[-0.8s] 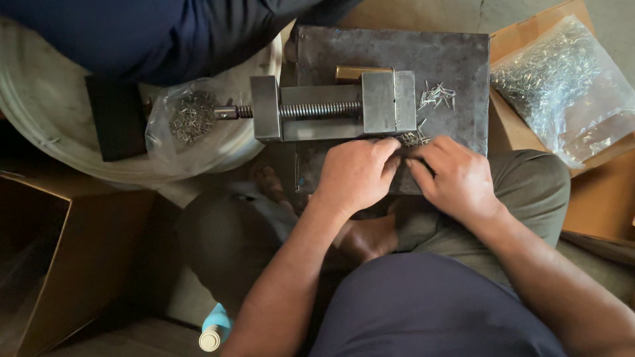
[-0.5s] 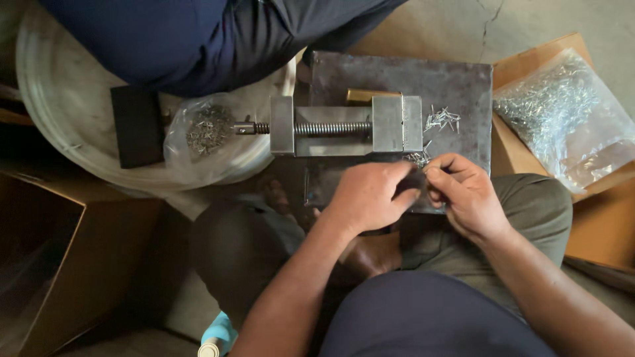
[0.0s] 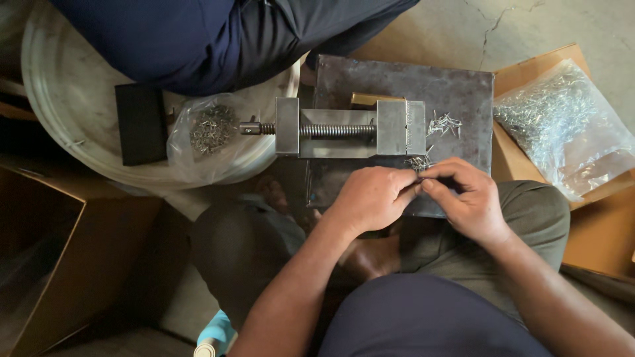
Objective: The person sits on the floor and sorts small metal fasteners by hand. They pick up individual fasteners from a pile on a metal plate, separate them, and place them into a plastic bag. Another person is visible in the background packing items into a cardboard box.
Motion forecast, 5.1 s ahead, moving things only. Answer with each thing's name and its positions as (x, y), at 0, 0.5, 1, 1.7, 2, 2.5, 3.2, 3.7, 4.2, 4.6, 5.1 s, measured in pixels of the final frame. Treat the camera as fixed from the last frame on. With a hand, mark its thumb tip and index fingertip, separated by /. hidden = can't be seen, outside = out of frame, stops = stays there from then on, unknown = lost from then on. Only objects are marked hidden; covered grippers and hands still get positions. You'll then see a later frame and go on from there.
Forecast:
small metal pin: (419, 178) (417, 153) (413, 152) (411, 154) hidden hidden hidden hidden hidden hidden hidden
left hand: (421, 188)/(408, 189) (419, 194)/(410, 181) (418, 195)/(409, 180) (422, 197)/(411, 180) (424, 197)/(415, 173) (415, 194)/(412, 176) (412, 192)/(410, 176) (412, 192)/(410, 176) (415, 194)/(410, 174) (425, 195)/(414, 183) (419, 192)/(405, 192)
right hand: (429, 183)/(427, 175) (429, 154)/(431, 149) (420, 154)/(423, 147) (416, 158)/(416, 148) (438, 151)/(438, 142) (449, 174)/(450, 166) (445, 181)/(444, 173) (435, 187)/(437, 177) (443, 182)/(443, 176) (436, 178)/(434, 176) (427, 190)/(428, 182)

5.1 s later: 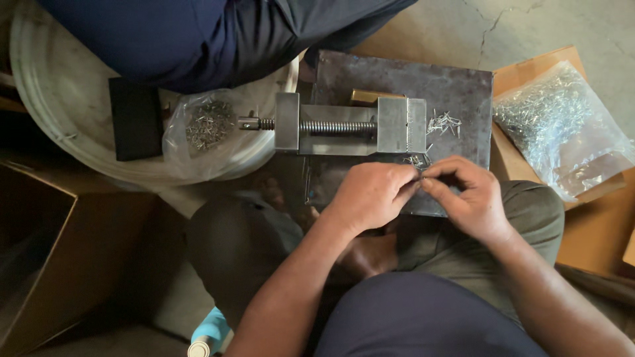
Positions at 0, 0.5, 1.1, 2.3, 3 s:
small metal pin: (419, 178) (415, 153) (411, 148) hidden hidden
left hand: (419, 186)/(405, 186) (415, 183)/(399, 177) (413, 186)/(401, 176) (408, 173)/(406, 155) (312, 167)/(310, 162)
right hand: (427, 184)/(429, 175) (427, 153)/(432, 148) (419, 150)/(423, 143) (433, 180)/(436, 168) (422, 185)/(424, 173)

